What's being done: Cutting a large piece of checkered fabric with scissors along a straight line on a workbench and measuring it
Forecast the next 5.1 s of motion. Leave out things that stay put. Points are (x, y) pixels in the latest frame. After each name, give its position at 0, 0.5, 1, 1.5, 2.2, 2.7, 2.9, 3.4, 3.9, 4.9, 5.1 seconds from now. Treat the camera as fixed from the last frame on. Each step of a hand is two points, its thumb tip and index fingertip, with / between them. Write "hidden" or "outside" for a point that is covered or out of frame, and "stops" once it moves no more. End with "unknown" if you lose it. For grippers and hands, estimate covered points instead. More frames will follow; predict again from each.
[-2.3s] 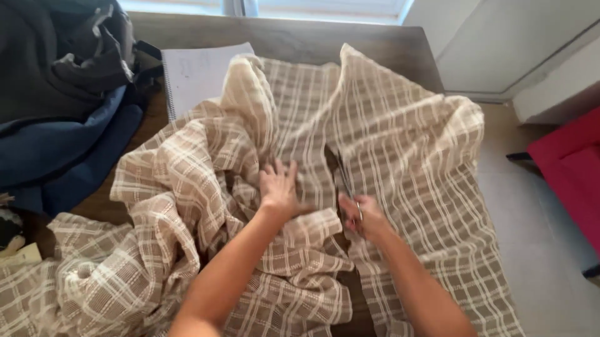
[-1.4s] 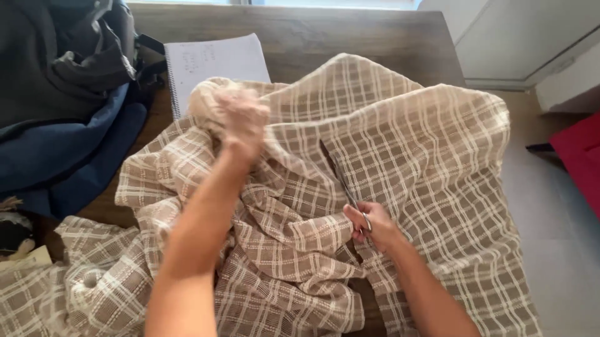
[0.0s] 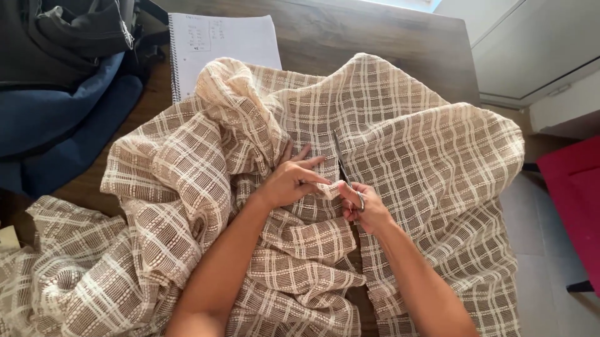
large beige checkered fabric: (281, 206) (281, 206) (281, 205) (281, 211) (282, 215) (284, 218) (286, 217) (287, 217) (281, 212) (275, 210) (276, 210)
metal scissors: (344, 175) (343, 172) (345, 172) (361, 205) (353, 210) (354, 208) (354, 209) (346, 198) (346, 192) (341, 176) (341, 176)
left hand: (323, 193)/(330, 184) (325, 196)/(332, 188) (325, 198)/(332, 191) (327, 215)/(336, 208) (332, 227)/(338, 220) (332, 171)/(337, 157) (306, 121)/(291, 95) (311, 156)/(294, 117) (327, 175)/(297, 118) (320, 184)/(298, 124) (318, 186)/(298, 125)
right hand: (340, 181)/(342, 196) (338, 177)/(340, 192) (336, 176)/(340, 189) (363, 218)/(365, 225) (354, 211)/(348, 223) (345, 212)/(346, 224) (346, 211)/(346, 223) (340, 210)/(343, 222) (338, 202)/(343, 214) (335, 188)/(341, 197) (337, 190)/(344, 198)

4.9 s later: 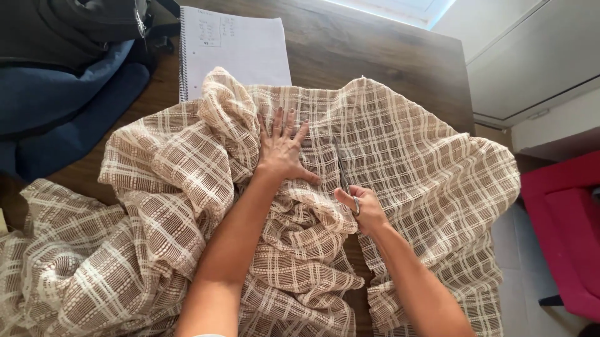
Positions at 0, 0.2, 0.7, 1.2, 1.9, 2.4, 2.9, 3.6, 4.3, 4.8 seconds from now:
metal scissors: (343, 178) (342, 178) (341, 161) (342, 167) (442, 145) (360, 194) (352, 178) (341, 160) (339, 146) (340, 149)
left hand: (324, 184)/(305, 124) (321, 187)/(304, 125) (321, 186)/(303, 123) (321, 186)/(302, 125) (320, 187)/(307, 129) (318, 175)/(319, 164) (320, 163)/(317, 160) stops
right hand: (337, 190)/(342, 199) (338, 192)/(344, 200) (338, 166)/(337, 181) (331, 185)/(342, 193) (417, 165)/(442, 159) (362, 198)/(360, 210) (355, 184)/(348, 203) (332, 162)/(337, 178) (333, 149)/(337, 165) (329, 154)/(337, 167)

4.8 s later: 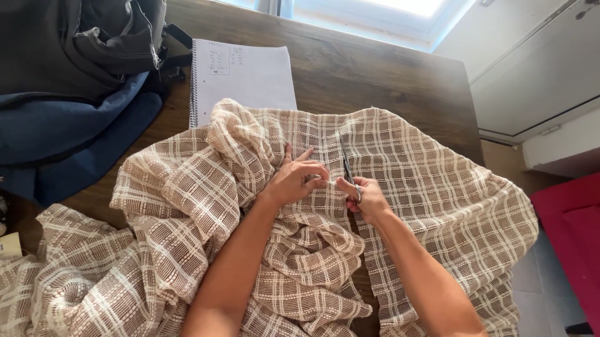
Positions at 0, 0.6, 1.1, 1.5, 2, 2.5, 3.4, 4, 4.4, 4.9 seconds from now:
large beige checkered fabric: (283, 225) (282, 225) (281, 225) (283, 222) (282, 222) (282, 221) (281, 215) (281, 214) (274, 215) (271, 215)
metal scissors: (348, 170) (345, 154) (346, 153) (346, 148) (346, 149) (347, 139) (348, 123) (350, 121) (346, 116) (344, 116)
right hand: (337, 176)/(345, 189) (336, 156)/(345, 173) (335, 159)/(345, 175) (334, 151)/(346, 166) (332, 153)/(343, 167) (336, 141)/(346, 158) (346, 136)/(344, 147) (344, 131)/(345, 144) (341, 127)/(342, 138) (338, 125)/(340, 136)

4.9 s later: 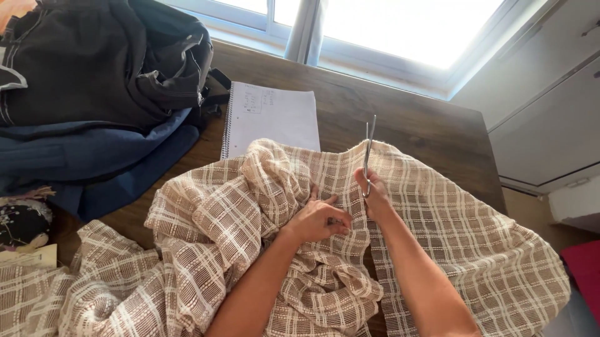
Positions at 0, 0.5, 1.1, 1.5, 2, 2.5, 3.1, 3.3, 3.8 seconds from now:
large beige checkered fabric: (291, 248) (287, 249) (285, 248) (247, 245) (227, 263) outside outside outside (168, 281)
metal scissors: (367, 157) (366, 159) (370, 152) (368, 155) (411, 204) (426, 241) hidden hidden hidden
left hand: (353, 234)/(351, 229) (352, 235)/(351, 231) (353, 236)/(352, 232) (348, 233)/(348, 231) (348, 231)/(344, 225) outside outside outside outside
right hand: (360, 165)/(361, 176) (356, 166)/(360, 178) (360, 157)/(359, 169) (350, 167)/(357, 174) (425, 229)/(424, 227) (371, 299)/(365, 297) outside outside outside

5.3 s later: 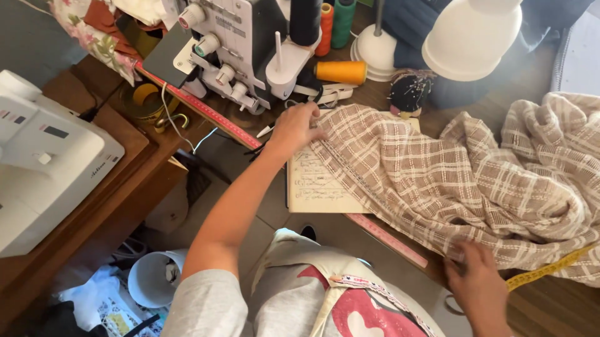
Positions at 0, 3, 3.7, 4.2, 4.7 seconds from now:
large beige checkered fabric: (469, 187) (517, 193) (565, 210) (569, 200) (596, 178)
yellow measuring tape: (459, 253) outside (588, 261) (504, 240) (515, 156)
left hand: (329, 138)/(315, 122) (296, 107)/(295, 108) (297, 113)/(295, 112) (299, 111)/(296, 111) (299, 104)/(299, 107)
right hand: (446, 264)/(457, 244) outside outside outside outside

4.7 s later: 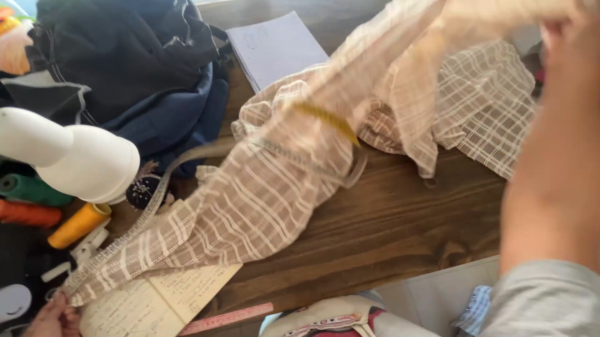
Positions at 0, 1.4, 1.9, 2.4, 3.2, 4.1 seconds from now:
large beige checkered fabric: (300, 150) (319, 176) (289, 181) (290, 186) (284, 194) (276, 220)
yellow measuring tape: (281, 152) (336, 192) (306, 216) (297, 252) (292, 253) (296, 279)
left hand: (64, 287)/(70, 287) (76, 297)/(74, 290) (77, 290)/(78, 288) (71, 293)/(70, 293) (59, 298)/(60, 298) (63, 306)/(63, 301)
right hand: (541, 17)/(545, 6) (322, 245)/(337, 220) unknown

